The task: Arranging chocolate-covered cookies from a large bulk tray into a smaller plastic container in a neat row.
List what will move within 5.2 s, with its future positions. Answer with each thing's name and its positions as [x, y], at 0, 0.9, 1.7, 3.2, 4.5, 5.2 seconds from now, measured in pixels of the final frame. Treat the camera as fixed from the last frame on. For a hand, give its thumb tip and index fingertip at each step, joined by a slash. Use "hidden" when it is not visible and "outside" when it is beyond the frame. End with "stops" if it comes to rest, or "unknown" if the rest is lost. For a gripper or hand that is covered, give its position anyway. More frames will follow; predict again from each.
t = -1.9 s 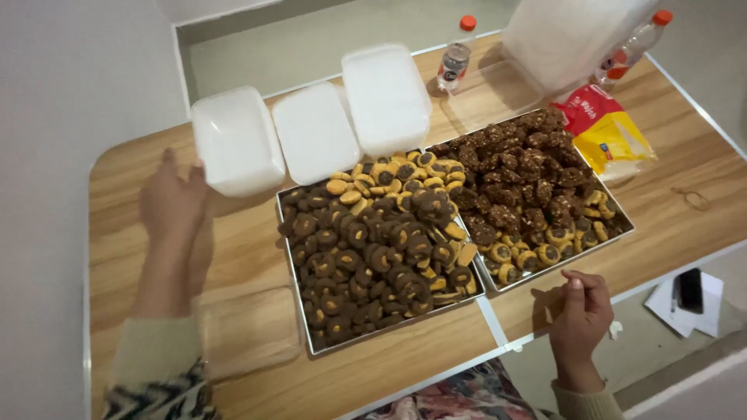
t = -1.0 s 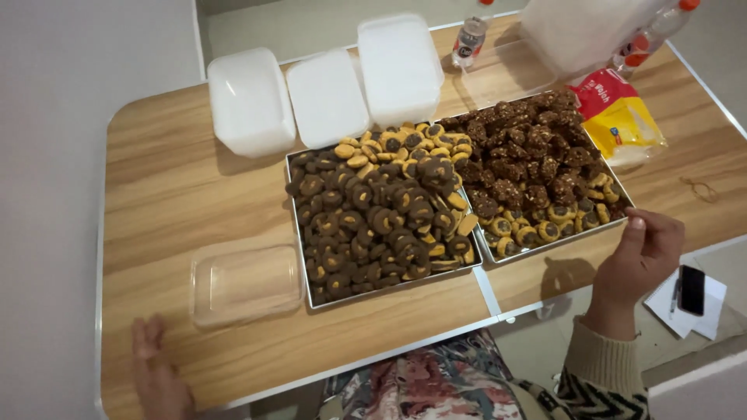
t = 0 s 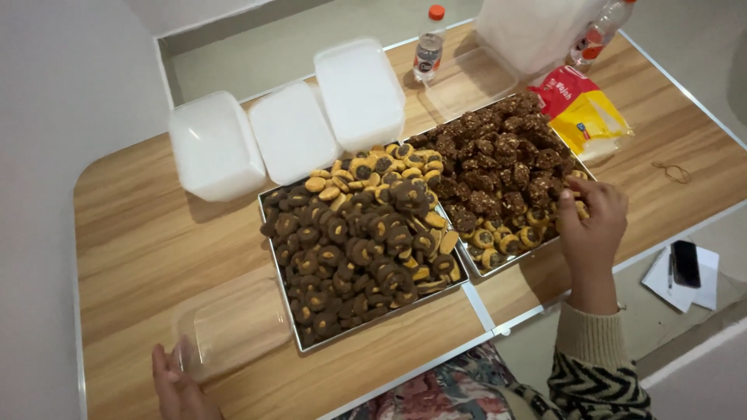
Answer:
left hand: [169, 374]/[158, 349] [177, 363]/[158, 349] [111, 363]/[94, 348] [145, 348]/[137, 330] [167, 348]/[154, 329] [160, 343]/[168, 327]
right hand: [568, 193]/[569, 181] [531, 199]/[544, 176] [428, 218]/[423, 177] [397, 262]/[385, 237] [360, 265]/[349, 252] [411, 181]/[403, 160]

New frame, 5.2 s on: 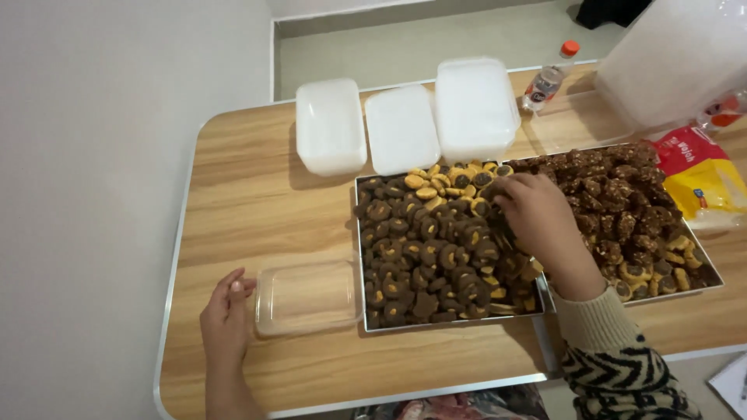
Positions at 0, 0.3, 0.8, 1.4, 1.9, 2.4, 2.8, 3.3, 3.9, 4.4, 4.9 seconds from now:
chocolate cookie with nut topping: hidden hidden hidden hidden hidden hidden hidden [515, 233] [510, 227] [512, 252] [389, 312]
left hand: [237, 283]/[243, 272] [233, 283]/[241, 272] [235, 282]/[241, 273] [240, 283]/[243, 273] [242, 286]/[245, 273] [243, 286]/[246, 273] [243, 288]/[246, 274] [241, 288]/[246, 274] [243, 289]/[246, 274] [241, 287]/[244, 273] [271, 301]/[272, 293]
right hand: [500, 199]/[496, 178] [494, 198]/[492, 180] [496, 193]/[495, 175] [444, 246]/[435, 231] [483, 218]/[468, 188] [506, 231]/[497, 200] [498, 267]/[492, 242] [491, 283]/[489, 269] [513, 240]/[518, 225] [521, 261]/[519, 250] [400, 309]/[399, 310]

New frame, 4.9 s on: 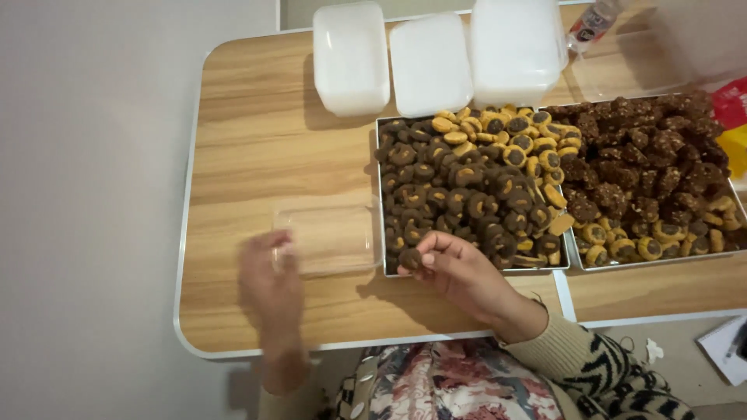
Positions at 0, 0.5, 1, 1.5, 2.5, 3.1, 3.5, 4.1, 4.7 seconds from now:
chocolate cookie with nut topping: [411, 260] [382, 258] [380, 264] [361, 221] stops
left hand: [289, 244]/[290, 236] [390, 273]/[376, 245] [391, 278]/[377, 245] [363, 235]/[360, 217] [356, 220]/[350, 197] [370, 224]/[358, 227] [371, 227]/[360, 222] [377, 228]/[372, 206] [428, 246]/[394, 237]
right hand: [422, 258]/[421, 259] [393, 256]/[395, 260] [397, 263]/[393, 265] [474, 287]/[465, 282] [579, 271]/[574, 264] [591, 259]/[587, 255] stops

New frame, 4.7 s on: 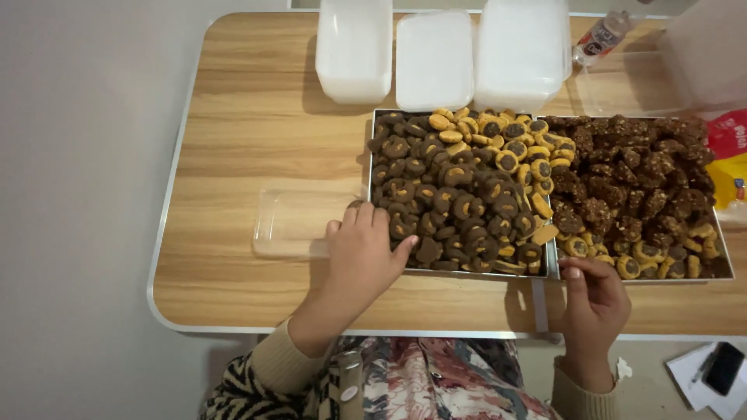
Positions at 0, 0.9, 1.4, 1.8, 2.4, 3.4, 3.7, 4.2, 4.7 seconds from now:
chocolate cookie with nut topping: hidden hidden hidden hidden hidden hidden hidden [338, 185] [331, 206]
left hand: [414, 239]/[382, 226] [402, 236]/[382, 214] [403, 241]/[387, 216] [405, 248]/[390, 219] [428, 212]/[416, 180] [477, 202]/[477, 171] [457, 198]/[440, 168] [346, 195]/[329, 186] [339, 213]/[318, 208]
right hand: [574, 266]/[569, 262] [577, 260]/[574, 258] [576, 260]/[574, 258] [562, 270]/[562, 268] [606, 286]/[604, 283] [614, 285]/[611, 279] [616, 287]/[611, 281] [617, 288]/[613, 279] [620, 287]/[616, 277]

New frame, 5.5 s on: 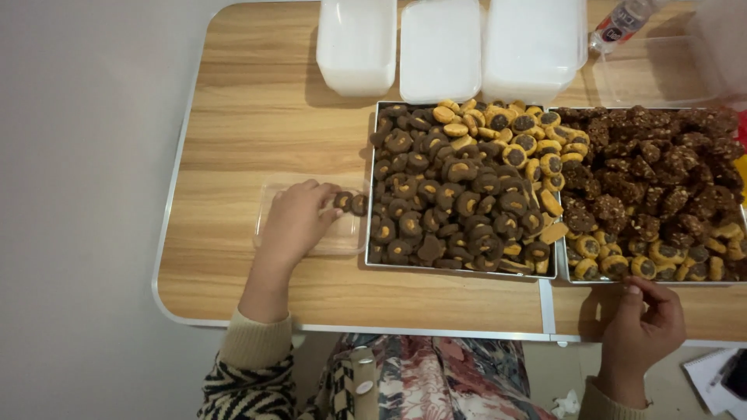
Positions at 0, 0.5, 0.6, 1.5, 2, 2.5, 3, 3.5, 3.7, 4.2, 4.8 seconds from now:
left hand: [339, 211]/[339, 194] [340, 209]/[343, 192] [340, 210]/[343, 192] [392, 180]/[420, 163] [414, 175]/[467, 163] [404, 179]/[463, 167] [412, 182]/[459, 163] [431, 187]/[446, 162] [444, 189]/[439, 160] [447, 189]/[444, 160] [450, 186]/[437, 159]

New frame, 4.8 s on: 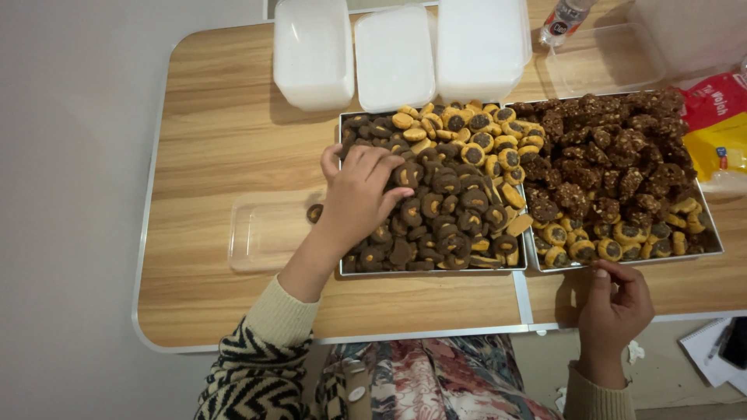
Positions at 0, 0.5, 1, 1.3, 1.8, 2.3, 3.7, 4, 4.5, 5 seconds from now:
chocolate cookie with nut topping: [407, 175] [405, 176] [368, 173] [302, 197] [298, 211] [301, 209] [303, 204] stops
left hand: [414, 189]/[399, 164] [414, 189]/[397, 164] [380, 189]/[367, 159] [312, 209]/[305, 192] [301, 224]/[298, 211] [300, 221]/[303, 204] [304, 218]/[296, 209] [309, 223]/[296, 217] [322, 241]/[326, 227] [321, 237]/[319, 230]

